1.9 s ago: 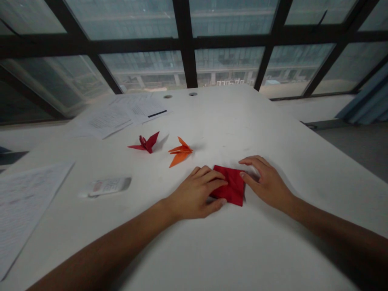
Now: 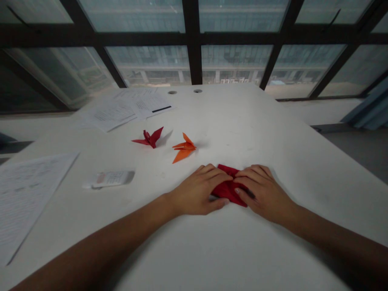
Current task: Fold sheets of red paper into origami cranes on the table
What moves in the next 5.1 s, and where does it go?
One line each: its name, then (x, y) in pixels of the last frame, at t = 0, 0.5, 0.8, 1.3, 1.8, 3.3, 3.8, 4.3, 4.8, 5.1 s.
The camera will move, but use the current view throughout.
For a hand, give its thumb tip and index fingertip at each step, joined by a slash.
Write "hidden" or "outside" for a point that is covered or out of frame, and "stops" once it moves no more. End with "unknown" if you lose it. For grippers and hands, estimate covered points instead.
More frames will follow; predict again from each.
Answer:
red origami paper sheet: (230, 186) (231, 184) (230, 184) (229, 187) (227, 186) (231, 191) stops
left hand: (227, 204)/(235, 182) (223, 184)/(226, 180) (223, 181)/(227, 177) (218, 182)/(228, 177) (221, 183)/(227, 175) (221, 189)/(231, 166) (229, 196)/(230, 183) (228, 185)/(226, 187) (219, 190)/(221, 191) (217, 185)/(219, 189)
right hand: (238, 189)/(233, 184) (239, 188)/(234, 185) (235, 199)/(235, 193) (238, 194)/(236, 193) (236, 199)/(229, 197) (237, 192)/(235, 170) (246, 192)/(231, 177) (244, 180)/(239, 181) (245, 175)/(245, 177) (244, 177)/(244, 176)

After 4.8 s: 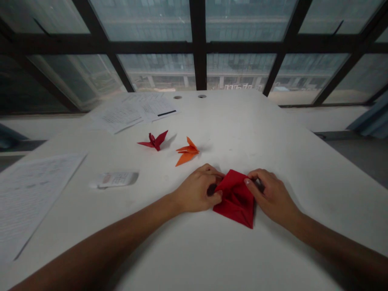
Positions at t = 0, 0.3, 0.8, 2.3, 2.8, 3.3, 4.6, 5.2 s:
left hand: (221, 194)/(223, 195) (219, 189)/(221, 193) (222, 182)/(218, 189) (224, 182)/(221, 186) (224, 183)/(221, 187) (224, 182)/(222, 186) (224, 183)/(221, 188) (226, 190)/(221, 194)

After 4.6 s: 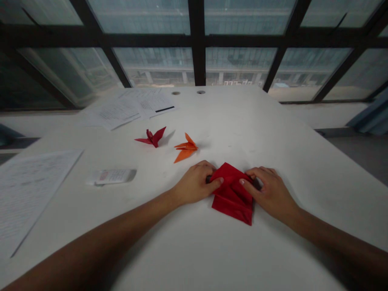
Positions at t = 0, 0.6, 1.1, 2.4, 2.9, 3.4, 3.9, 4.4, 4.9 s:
red origami paper sheet: (233, 193) (235, 200) (235, 202) (233, 195) (225, 205) (224, 205) (226, 204) (221, 206) (222, 194)
left hand: (223, 180)/(220, 184) (225, 187)/(220, 190) (226, 189)/(223, 192) (223, 180)/(219, 182) (221, 172)/(219, 176) (217, 166)/(220, 166) (223, 171)/(224, 179) (222, 174)/(223, 172) (222, 177)/(222, 160)
right hand: (242, 179)/(243, 182) (240, 180)/(244, 182) (241, 180)/(246, 188) (245, 182)/(242, 179) (234, 205)/(225, 190) (233, 203)/(228, 197) (233, 214)/(230, 203) (230, 227)/(226, 223) (230, 215)/(224, 210)

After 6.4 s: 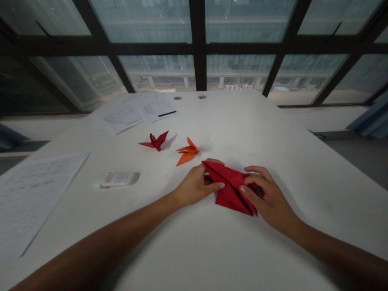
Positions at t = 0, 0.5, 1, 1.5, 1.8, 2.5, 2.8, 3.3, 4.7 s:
red origami paper sheet: (232, 188) (233, 174) (226, 183) (232, 190) (232, 193) (231, 192) (231, 193) (233, 190) (227, 193)
left hand: (226, 184)/(224, 168) (223, 182)/(220, 177) (200, 156)/(202, 157) (232, 218)/(225, 197) (232, 221)/(223, 200) (226, 199)/(221, 198) (221, 188)/(218, 194) (227, 183)/(223, 185) (224, 195)/(226, 188)
right hand: (242, 186)/(241, 188) (247, 184)/(243, 181) (247, 193)/(241, 200) (241, 210)/(237, 202) (252, 182)/(244, 169) (246, 187)/(238, 183) (243, 184)/(239, 184) (245, 179)/(243, 180) (235, 206)/(228, 197)

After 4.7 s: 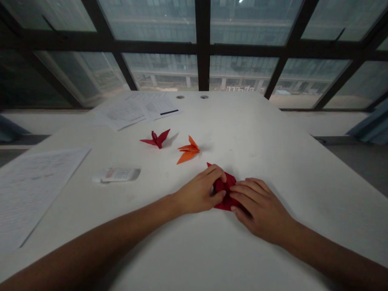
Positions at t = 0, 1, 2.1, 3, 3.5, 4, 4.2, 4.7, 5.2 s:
red origami paper sheet: (227, 192) (230, 189) (230, 186) (228, 185) (227, 183) (225, 185) (225, 186) (224, 189) (226, 189)
left hand: (224, 194)/(226, 187) (233, 208)/(237, 181) (229, 200)/(234, 193) (224, 187)/(231, 178) (223, 183)/(223, 166) (224, 186)/(224, 170) (222, 187)/(226, 169) (226, 198)/(232, 187) (228, 198)/(235, 178)
right hand: (235, 206)/(227, 196) (236, 202)/(231, 183) (239, 197)/(234, 195) (242, 195)/(235, 193) (239, 204)/(233, 204) (235, 211)/(226, 198) (234, 213)/(224, 202) (233, 212)/(225, 204) (238, 202)/(235, 202)

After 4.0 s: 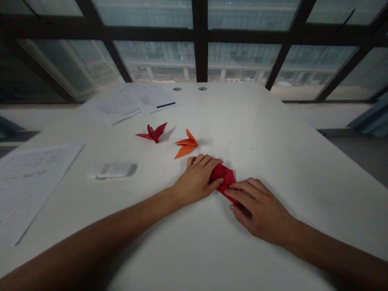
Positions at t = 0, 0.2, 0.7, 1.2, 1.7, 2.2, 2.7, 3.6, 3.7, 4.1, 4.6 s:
red origami paper sheet: (224, 179) (224, 180) (223, 184) (225, 183) (226, 184) (229, 181) (232, 182) (228, 186) (227, 188) (221, 188) (220, 185)
left hand: (223, 180)/(223, 165) (220, 181)/(225, 163) (224, 193)/(231, 182) (227, 193)/(234, 172) (214, 179)/(228, 177) (217, 183)/(217, 188) (229, 197)/(218, 192) (226, 177)/(215, 175) (225, 175)/(214, 178) (222, 163)/(215, 171) (213, 164)/(217, 152)
right hand: (234, 206)/(224, 193) (233, 207)/(223, 196) (232, 206)/(223, 199) (237, 196)/(234, 197) (244, 189)/(237, 187) (244, 183)/(233, 178) (248, 179)/(243, 178) (239, 185)/(235, 179) (239, 187)/(234, 179) (235, 195)/(227, 189) (226, 216)/(226, 194)

